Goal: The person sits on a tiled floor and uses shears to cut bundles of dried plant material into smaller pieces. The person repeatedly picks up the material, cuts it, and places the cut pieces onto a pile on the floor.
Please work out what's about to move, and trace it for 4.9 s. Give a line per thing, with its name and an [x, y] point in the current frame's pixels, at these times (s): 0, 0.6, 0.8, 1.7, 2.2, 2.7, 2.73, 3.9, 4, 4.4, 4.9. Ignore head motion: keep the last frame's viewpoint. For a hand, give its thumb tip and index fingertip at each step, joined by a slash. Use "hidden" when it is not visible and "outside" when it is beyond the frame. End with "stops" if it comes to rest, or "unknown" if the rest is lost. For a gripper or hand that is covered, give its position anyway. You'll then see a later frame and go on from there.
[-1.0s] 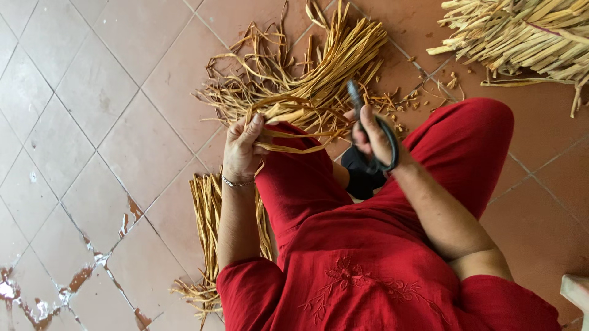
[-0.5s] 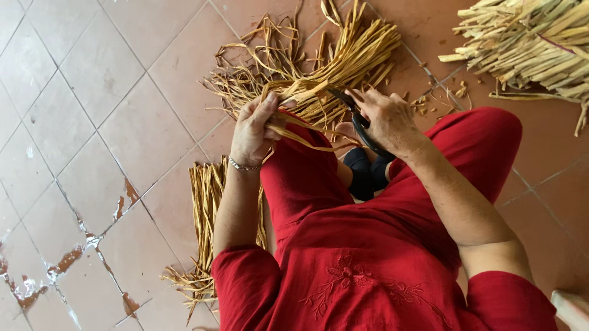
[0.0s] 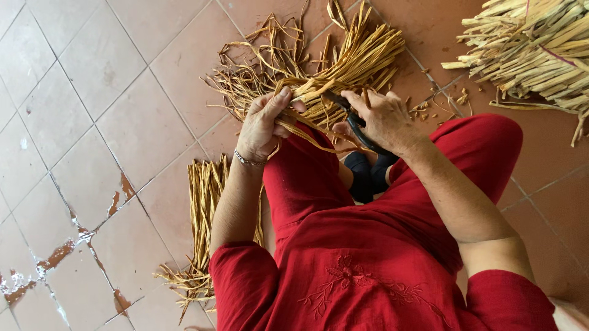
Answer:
black metal shears: [356, 122] [386, 126] [400, 129] [391, 143] [382, 147] [393, 138] [393, 138] [411, 139] [395, 147] [376, 154] [378, 151]
small bunch of dried plant strands: [299, 107] [299, 102] [306, 99] [300, 96] [303, 126] [309, 143] [309, 143] [297, 101] [296, 101] [305, 119] [308, 118]
left hand: [283, 91]/[291, 100] [280, 80]/[302, 92] [288, 81]/[310, 83] [302, 86]/[314, 88] [327, 126]/[331, 98] [330, 145]/[340, 121] [330, 146]/[341, 123] [281, 91]/[295, 80] [277, 93]/[291, 81] [287, 117]/[300, 106] [290, 111]/[303, 102]
right hand: [335, 129]/[346, 92] [363, 136]/[366, 100] [376, 138]/[378, 101] [383, 156]/[365, 130] [390, 131]/[356, 131] [396, 131]/[370, 117] [396, 131]/[371, 116] [421, 127]/[384, 118] [407, 136]/[368, 131] [389, 133]/[347, 141] [387, 132]/[356, 138]

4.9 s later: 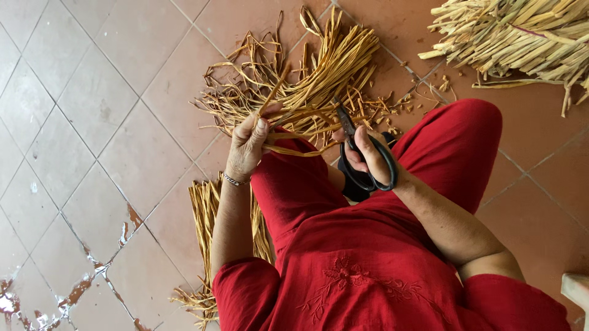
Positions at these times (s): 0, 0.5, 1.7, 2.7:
black metal shears: [359, 147] [370, 128] [388, 143] [350, 118]
small bunch of dried plant strands: [285, 123] [305, 117] [256, 103] [251, 67]
left hand: [265, 120]/[278, 108] [292, 126]/[295, 111] [248, 104]/[252, 104] [232, 54]/[242, 53]
right hand: [365, 127]/[337, 137] [367, 129]/[351, 112] [368, 151]/[364, 117] [335, 128]/[342, 89]

